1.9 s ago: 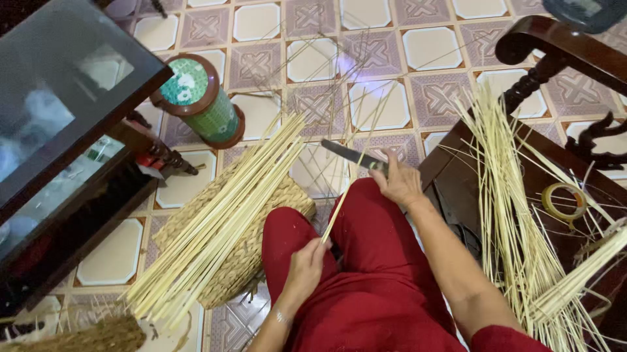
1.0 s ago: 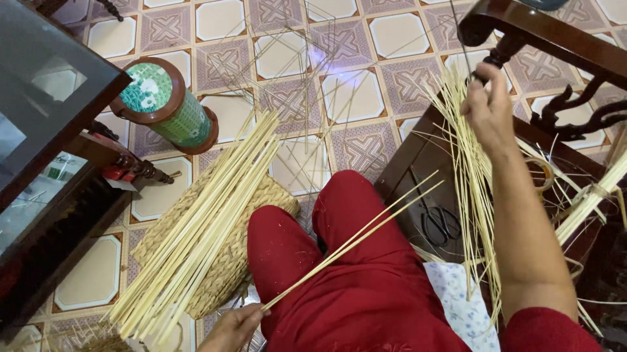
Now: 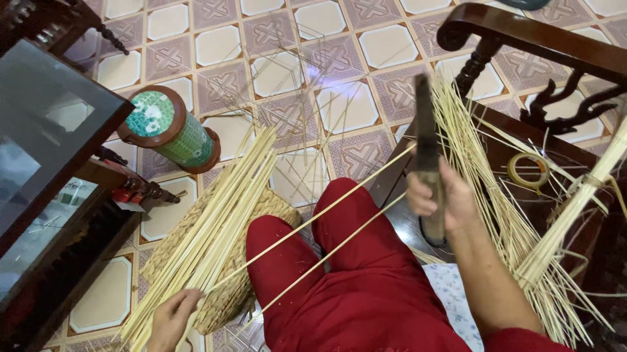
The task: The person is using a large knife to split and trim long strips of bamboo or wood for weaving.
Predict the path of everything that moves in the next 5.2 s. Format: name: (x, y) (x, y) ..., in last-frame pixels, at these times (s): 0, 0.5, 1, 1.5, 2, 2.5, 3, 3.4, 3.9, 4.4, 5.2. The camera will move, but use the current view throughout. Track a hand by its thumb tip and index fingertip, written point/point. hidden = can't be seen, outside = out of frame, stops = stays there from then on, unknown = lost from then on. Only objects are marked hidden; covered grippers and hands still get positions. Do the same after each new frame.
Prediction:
large dark knife: (427, 156) (324, 230) (326, 231) (331, 234) (329, 238) (321, 238) (339, 226) (327, 238) (327, 244) (353, 219) (326, 186)
thin bamboo strip: (312, 220) (238, 254) (226, 259) (228, 259) (229, 257) (233, 264) (248, 263) (264, 261) (300, 247) (318, 223) (350, 199)
left hand: (195, 294)/(200, 294) (291, 226)/(295, 218) (295, 236)/(296, 235) (301, 239)/(302, 237) (304, 241)/(302, 240) (310, 241)/(308, 242) (300, 243)/(301, 243) (311, 242)/(312, 241) (310, 243)/(308, 246) (281, 241)/(280, 244) (292, 208)/(267, 182)
right hand: (444, 152)/(412, 153) (339, 228)/(307, 220) (344, 230)/(307, 226) (351, 233)/(311, 230) (348, 237)/(313, 234) (340, 237)/(316, 240) (355, 228)/(307, 234) (348, 237)/(320, 242) (342, 245)/(306, 236) (367, 221)/(332, 208) (345, 207)/(330, 196)

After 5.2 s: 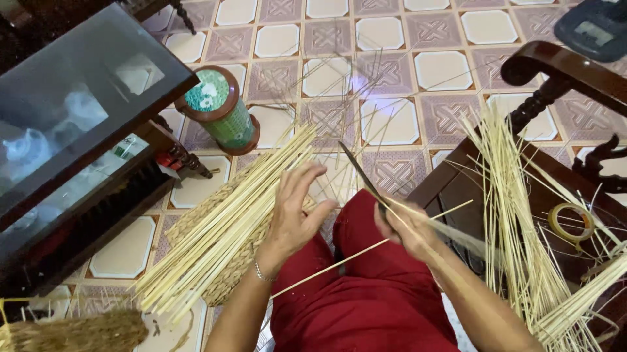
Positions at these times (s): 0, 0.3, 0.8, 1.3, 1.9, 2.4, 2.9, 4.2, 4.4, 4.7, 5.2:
large dark knife: (370, 188) (339, 184) (349, 165) (427, 98) (432, 131) (420, 164) (536, 162) (422, 203) (410, 208) (408, 217) (406, 238)
thin bamboo strip: (392, 205) (358, 172) (363, 161) (382, 171) (340, 163) (338, 203) (264, 174) (333, 213) (309, 212) (297, 220) (294, 235)
thin bamboo strip: hidden hidden hidden hidden (345, 164) (391, 197) (549, 203) hidden hidden hidden hidden
left hand: (341, 200)/(323, 171) (347, 216)/(356, 210) (327, 225)/(334, 220) (291, 289)/(302, 285) (298, 271)/(305, 266) (318, 258)/(325, 254) (275, 250)/(277, 241) (342, 236)/(348, 250) (363, 223)/(359, 212) (368, 218)/(367, 215) (379, 227)/(379, 225)
right hand: (386, 212)/(371, 199) (361, 203)/(355, 176) (368, 180)/(380, 139) (439, 119)/(464, 78) (414, 157)/(428, 167) (394, 183)/(392, 175) (549, 197)/(540, 184) (398, 216)/(396, 214) (383, 224)/(380, 219) (415, 228)/(386, 202) (428, 241)/(388, 225)

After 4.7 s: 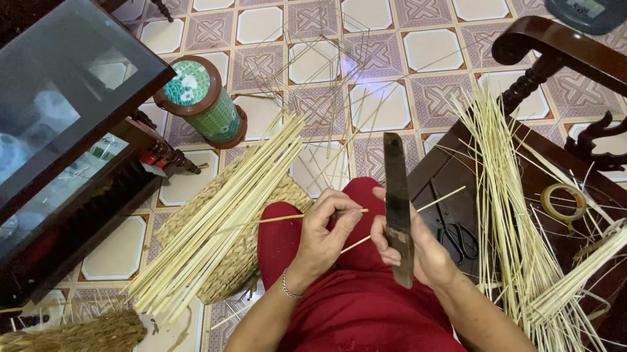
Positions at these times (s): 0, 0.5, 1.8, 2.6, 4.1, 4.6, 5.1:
large dark knife: (398, 209) (397, 232) (397, 236) (397, 230) (378, 237) (340, 213) (360, 181)
thin bamboo strip: (284, 218) (281, 234) (280, 226) (279, 238) (291, 234) (363, 174) (372, 163)
left hand: (357, 212)/(356, 209) (368, 221)/(368, 220) (370, 228)/(367, 232) (362, 226)/(359, 228) (361, 230)/(357, 233) (347, 232)/(347, 229) (338, 238)/(331, 249)
right hand: (405, 221)/(375, 195) (419, 234)/(378, 218) (418, 236)/(385, 225) (423, 232)/(380, 218) (399, 241)/(365, 224) (370, 235)/(359, 206) (371, 204)/(383, 173)

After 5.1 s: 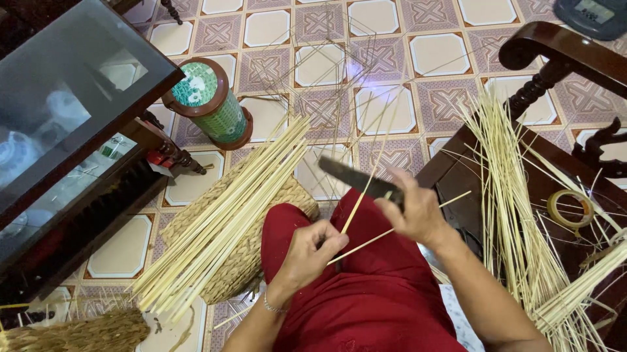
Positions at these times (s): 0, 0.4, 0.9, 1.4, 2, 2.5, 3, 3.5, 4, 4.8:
large dark knife: (364, 182) (387, 144) (351, 181) (385, 154) (476, 92) (435, 142) (461, 139) (534, 167) (506, 200) (402, 196)
thin bamboo strip: (377, 164) (383, 165) (370, 158) (379, 165) (383, 178) (344, 191) (430, 180) hidden hidden hidden
thin bamboo strip: (346, 254) (346, 254) (346, 254) (346, 254) (346, 254) (346, 254) (346, 254) (352, 244) (326, 218) (289, 239)
left hand: (342, 238)/(334, 249) (318, 271)/(308, 283) (339, 245)/(326, 204) (328, 242)/(332, 224) (282, 278)/(287, 262) (310, 254)/(315, 239) (362, 243)/(367, 224) (347, 241)/(349, 238) (310, 225)/(309, 221) (359, 217)/(360, 214)
right hand: (375, 205)/(387, 174) (401, 165)/(413, 133) (369, 197)/(363, 173) (399, 170)/(415, 139) (480, 118)/(508, 84) (415, 166)/(416, 169) (433, 159)/(437, 170) (531, 190)/(533, 189) (490, 211)/(504, 204) (381, 212)/(371, 208)

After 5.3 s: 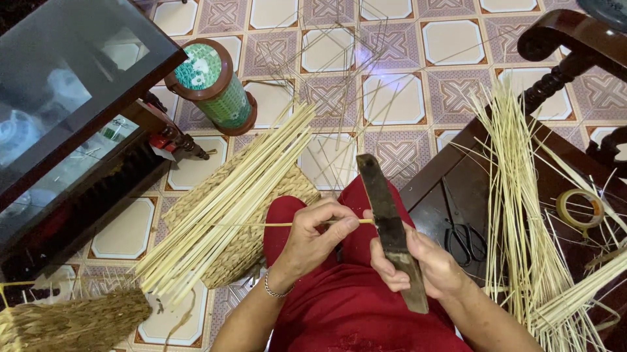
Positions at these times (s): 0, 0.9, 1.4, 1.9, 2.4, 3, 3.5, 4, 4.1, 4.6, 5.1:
large dark knife: (390, 231) (388, 240) (381, 236) (391, 236) (395, 242) (372, 244) (375, 242) (373, 208) (359, 207) (368, 155) (415, 108)
thin bamboo strip: (277, 225) (276, 221) (269, 221) (266, 230) (265, 235) (276, 240) (319, 235) (363, 203) (369, 205) (379, 155) (402, 138)
left hand: (355, 225)/(356, 222) (354, 229)/(351, 229) (356, 230)/(352, 229) (342, 232)/(340, 235) (346, 240)/(343, 242) (355, 242)/(354, 243) (342, 238)/(341, 243) (350, 208)/(333, 177) (318, 204)/(322, 199) (341, 233)/(344, 236) (296, 273)/(296, 279)
right hand: (412, 231)/(365, 212) (410, 243)/(364, 224) (401, 234)/(366, 225) (411, 243)/(350, 226) (418, 246)/(353, 236) (394, 245)/(348, 233) (396, 243)/(348, 235) (387, 230)/(364, 208) (380, 224)/(369, 190) (384, 171)/(399, 133) (421, 131)/(446, 93)

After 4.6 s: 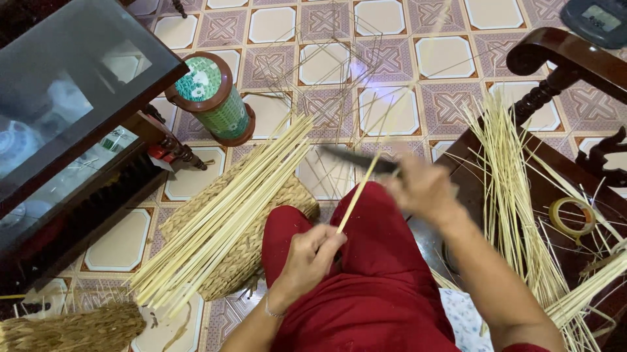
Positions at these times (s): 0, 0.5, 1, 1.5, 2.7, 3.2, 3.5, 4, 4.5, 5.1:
large dark knife: (364, 161) (409, 117) (406, 138) (523, 107) (430, 186) (404, 198) (370, 220) (381, 232) (384, 246) (382, 248)
thin bamboo strip: (375, 161) (397, 145) (386, 174) (392, 228) (364, 198) (340, 210) (324, 220) (285, 237) (276, 236) (274, 230)
left hand: (339, 237)/(342, 241) (294, 279)/(295, 285) (321, 250)/(324, 245) (321, 280)/(322, 274) (252, 253)/(257, 251) (296, 234)/(298, 227) (327, 220)/(330, 223) (358, 228)/(355, 223) (356, 233)/(354, 233) (355, 235)/(352, 235)
right hand: (380, 177)/(394, 140) (415, 138)/(438, 103) (417, 154)/(437, 129) (526, 131)/(558, 110) (444, 179)/(411, 171) (416, 193)/(380, 190) (381, 220)/(352, 205) (396, 229)/(362, 220) (402, 238)/(362, 230) (401, 244)/(363, 233)

